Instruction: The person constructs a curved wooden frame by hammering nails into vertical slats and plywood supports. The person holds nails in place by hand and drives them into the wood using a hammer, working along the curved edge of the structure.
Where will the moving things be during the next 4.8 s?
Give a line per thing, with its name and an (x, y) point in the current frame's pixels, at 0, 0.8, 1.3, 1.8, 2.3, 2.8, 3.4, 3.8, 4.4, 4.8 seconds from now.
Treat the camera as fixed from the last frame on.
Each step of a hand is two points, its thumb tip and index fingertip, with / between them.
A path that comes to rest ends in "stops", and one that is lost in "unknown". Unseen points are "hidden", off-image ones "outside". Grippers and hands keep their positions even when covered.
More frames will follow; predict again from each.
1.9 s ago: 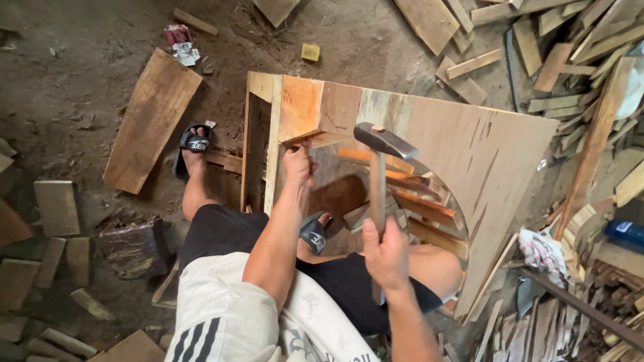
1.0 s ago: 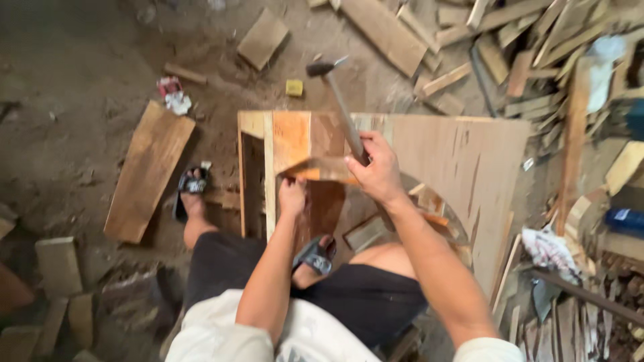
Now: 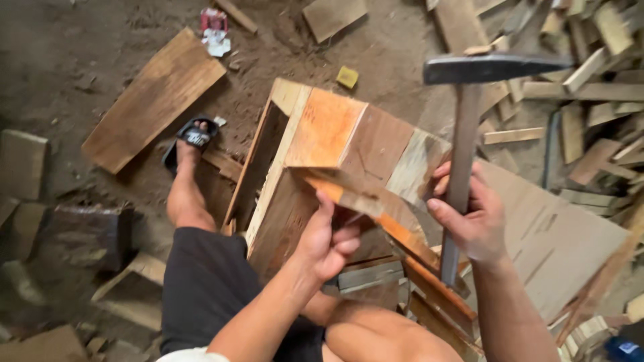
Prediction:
hammer with wooden handle: (466, 126) (479, 129) (512, 233) (531, 282) (459, 244) outside (594, 281) (540, 254) (465, 243) (511, 273)
left hand: (315, 190)/(350, 197) (327, 170)/(359, 179) (332, 169)/(364, 183) (335, 165)/(353, 180) (334, 165)/(357, 179) (333, 167)/(359, 181) (334, 164)/(357, 178) (331, 166)/(358, 179) (327, 165)/(354, 180) (337, 164)/(358, 181)
right hand: (430, 203)/(439, 192) (432, 205)/(441, 197) (437, 280)/(449, 259) (473, 299)/(453, 315) (471, 321)/(468, 323) (490, 337)/(481, 352) (510, 294)/(478, 316) (486, 315)/(454, 293) (451, 310)/(429, 290) (484, 314)/(450, 296)

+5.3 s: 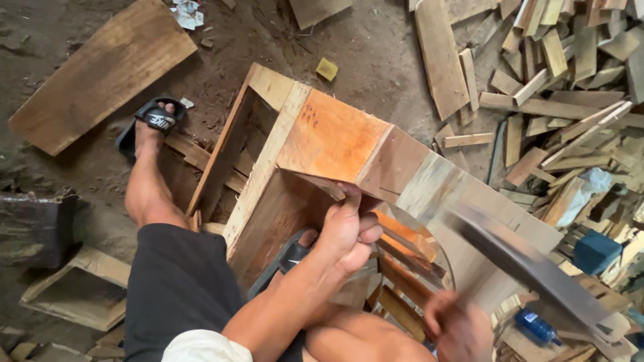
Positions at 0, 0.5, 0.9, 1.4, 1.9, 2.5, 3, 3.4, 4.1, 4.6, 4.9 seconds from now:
hammer with wooden handle: (493, 274) (538, 329) (558, 300) (472, 222) (425, 235) (415, 242) (480, 286) (435, 229) (525, 340) (481, 263) (469, 264)
left hand: (344, 181)/(365, 196) (346, 180)/(364, 190) (348, 184)/(365, 193) (291, 178)/(304, 192) (284, 169)/(296, 182) (283, 169)/(295, 183) (284, 172)/(293, 187) (281, 172)/(291, 193) (282, 167)/(291, 188) (284, 174)/(293, 195) (284, 171)/(292, 194)
right hand: (456, 299)/(441, 310) (454, 318)/(448, 328) (484, 337)/(454, 310) (404, 267)/(411, 260) (419, 295)/(410, 291) (427, 294)/(418, 293) (418, 301)/(423, 309) (440, 277)/(424, 285) (428, 290)/(418, 294) (427, 301)/(415, 306) (422, 295)/(410, 294)

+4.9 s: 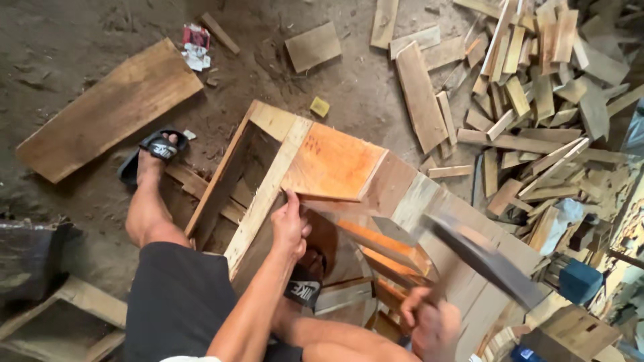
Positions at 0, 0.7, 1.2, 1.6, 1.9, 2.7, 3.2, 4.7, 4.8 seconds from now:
hammer with wooden handle: (458, 271) (420, 321) (399, 294) (395, 263) (385, 262) (399, 239) (414, 268) (415, 285) (451, 307)
small metal nail: hidden hidden hidden hidden (340, 273) (373, 247) (401, 225) (404, 231) (400, 225)
left hand: (289, 193)/(296, 214) (322, 250)/(332, 264) (369, 281)/(365, 268) (357, 281)/(355, 275) (344, 258)/(345, 272) (387, 257)/(385, 250) (403, 222)/(412, 217) (396, 227)/(413, 224) (393, 229)/(403, 226)
right hand: (418, 302)/(407, 303) (360, 296)/(360, 281) (358, 292)/(357, 286) (364, 289)/(363, 282) (364, 286)/(365, 279) (380, 276)/(377, 270) (412, 314)/(397, 295) (424, 330)/(411, 324) (438, 341)/(418, 329)

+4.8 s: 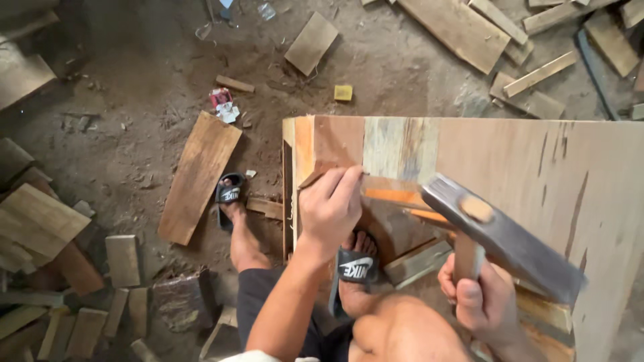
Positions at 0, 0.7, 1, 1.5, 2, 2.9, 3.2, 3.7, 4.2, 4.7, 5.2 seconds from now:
hammer with wooden handle: (473, 239) (433, 229) (413, 207) (435, 214) (423, 223) (418, 207) (420, 213) (553, 284) (443, 201) (456, 197) (481, 179)
small metal nail: (364, 175) (354, 166) stops
left hand: (356, 182)/(359, 175) (346, 180)/(363, 184) (346, 177)/(363, 178) (340, 177)/(357, 181) (344, 171)/(354, 188) (348, 173)/(365, 174) (348, 175)/(360, 179) (357, 174)/(360, 181) (335, 177)/(361, 176) (313, 188)/(329, 197) (310, 188)/(326, 201)
right hand: (456, 280)/(445, 273) (440, 267)/(430, 263) (431, 254)/(426, 251) (438, 260)/(428, 259) (429, 264)/(424, 261) (453, 261)/(451, 250) (453, 270)/(456, 258) (455, 271)/(452, 266) (452, 252)/(448, 254) (470, 262)/(448, 255) (477, 230)/(448, 242)

